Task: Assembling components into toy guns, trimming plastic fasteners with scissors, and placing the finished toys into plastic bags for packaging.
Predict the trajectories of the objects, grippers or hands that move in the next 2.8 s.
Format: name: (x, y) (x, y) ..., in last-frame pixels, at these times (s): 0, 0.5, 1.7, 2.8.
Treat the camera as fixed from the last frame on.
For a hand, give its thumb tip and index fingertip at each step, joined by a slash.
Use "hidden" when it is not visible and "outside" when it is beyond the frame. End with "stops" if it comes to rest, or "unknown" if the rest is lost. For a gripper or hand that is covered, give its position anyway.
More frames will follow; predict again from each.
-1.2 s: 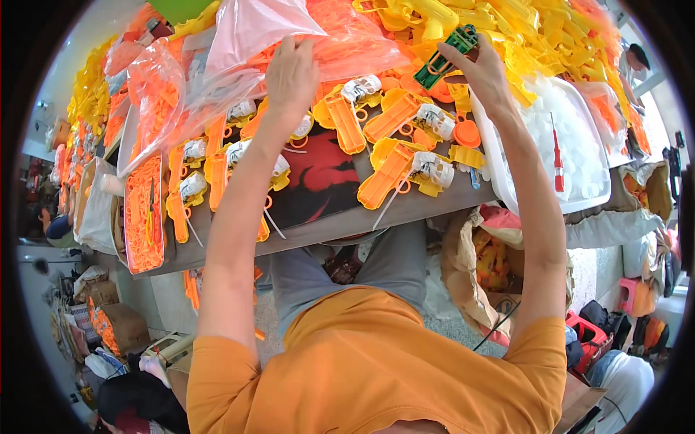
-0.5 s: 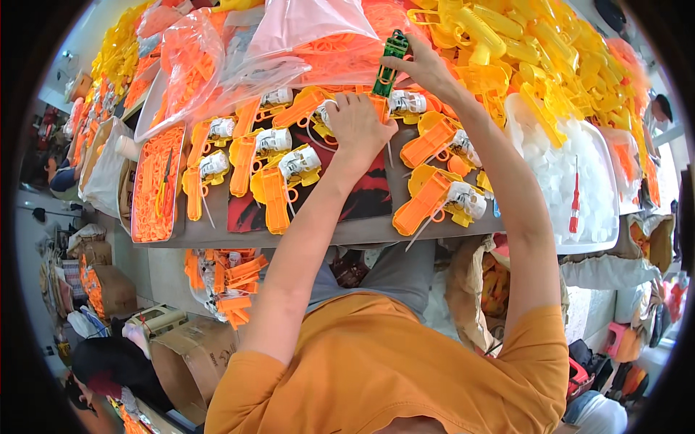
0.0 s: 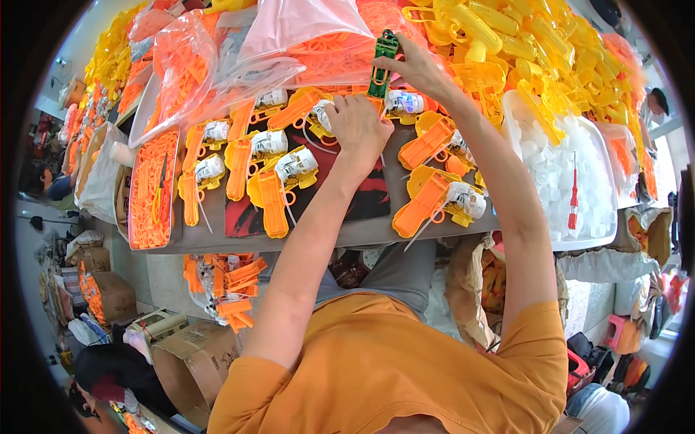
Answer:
green and black toy gun part: (382, 64) (342, 59) (326, 60) (297, 135)
orange and yellow toy gun with white mechanism: (279, 183) (279, 183) (279, 183) (317, 181)
left hand: (383, 121)/(362, 107) (304, 124)/(291, 100) (280, 164)/(261, 146) (310, 200)/(290, 186)
right hand: (373, 61)/(383, 49) (332, 49)/(353, 45) (310, 54)/(332, 42) (284, 141)/(300, 118)

